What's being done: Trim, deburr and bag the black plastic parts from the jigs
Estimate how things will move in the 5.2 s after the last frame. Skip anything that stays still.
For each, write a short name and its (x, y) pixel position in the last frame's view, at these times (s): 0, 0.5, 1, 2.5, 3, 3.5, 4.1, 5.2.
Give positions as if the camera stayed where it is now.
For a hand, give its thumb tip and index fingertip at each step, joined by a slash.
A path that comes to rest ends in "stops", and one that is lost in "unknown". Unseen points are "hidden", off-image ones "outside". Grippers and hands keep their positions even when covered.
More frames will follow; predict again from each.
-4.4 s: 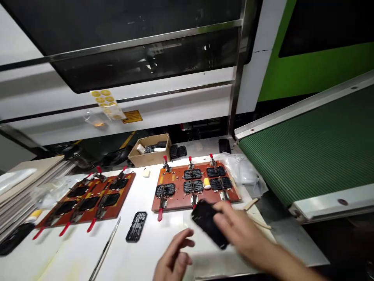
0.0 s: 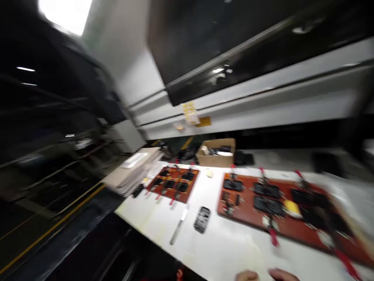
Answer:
black plastic cover: (242, 232) outside outside (243, 277) (188, 149) (260, 242) outside outside
cream-handled nippers: (369, 269) (371, 269) outside outside outside stops

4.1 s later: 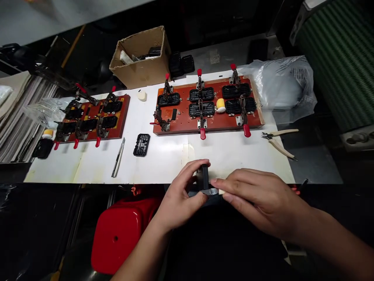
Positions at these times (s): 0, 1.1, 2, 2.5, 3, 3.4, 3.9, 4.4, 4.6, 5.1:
black plastic cover: (203, 178) (212, 188) (207, 178) (207, 181) (208, 183) (215, 193) (201, 161) (205, 164) stops
slim deburring knife: (217, 191) (239, 164) (232, 176) (220, 193) (220, 193) (239, 175) (246, 151) stops
small yellow and white bottle: (220, 105) (220, 105) (220, 105) (220, 105) (220, 105) (220, 105) (220, 105) (223, 114) (214, 162) (214, 154)
left hand: (207, 192)/(209, 163) (209, 198)/(221, 172) (210, 190)/(213, 164) (206, 195)/(212, 167) (208, 196)/(214, 170) (216, 205)/(224, 177) (207, 165)/(196, 149) (215, 182)/(208, 151) (221, 181)/(207, 151) (218, 177)/(206, 151)
right hand: (229, 196)/(211, 184) (224, 167)/(225, 174) (217, 180)/(215, 177) (228, 198)/(214, 185) (227, 196)/(213, 184) (224, 178)/(227, 179) (242, 137)/(240, 128) (221, 127)/(216, 112) (219, 167)/(211, 154) (210, 159)/(212, 153)

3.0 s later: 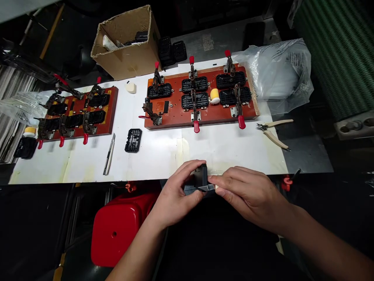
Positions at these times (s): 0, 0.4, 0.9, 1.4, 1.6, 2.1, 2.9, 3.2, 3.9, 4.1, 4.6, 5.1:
black plastic cover: (202, 177) (208, 187) (195, 155) (199, 158) (201, 159) (202, 159) (201, 160) (202, 159) (199, 158) (202, 158) stops
slim deburring knife: (213, 187) (232, 168) (248, 143) stops
small yellow and white bottle: (214, 96) (214, 96) (214, 96) (217, 105) (209, 155) (210, 147) (207, 143) (208, 145) (208, 162) (215, 164) (213, 151) (221, 169)
left hand: (202, 190)/(208, 164) (210, 199)/(217, 171) (201, 158)/(189, 143) (210, 176)/(201, 145) (215, 174)/(201, 144) (212, 171)/(200, 145) stops
right hand: (221, 190)/(206, 178) (217, 172)/(221, 173) (236, 129)/(234, 119) (215, 118)/(209, 103) (213, 160)/(205, 148) (204, 153)/(206, 147) (201, 151)/(205, 147) (204, 153)/(205, 150) (213, 165)/(207, 164) (211, 160)/(206, 159) (212, 156)/(209, 153) (218, 161)/(213, 161)

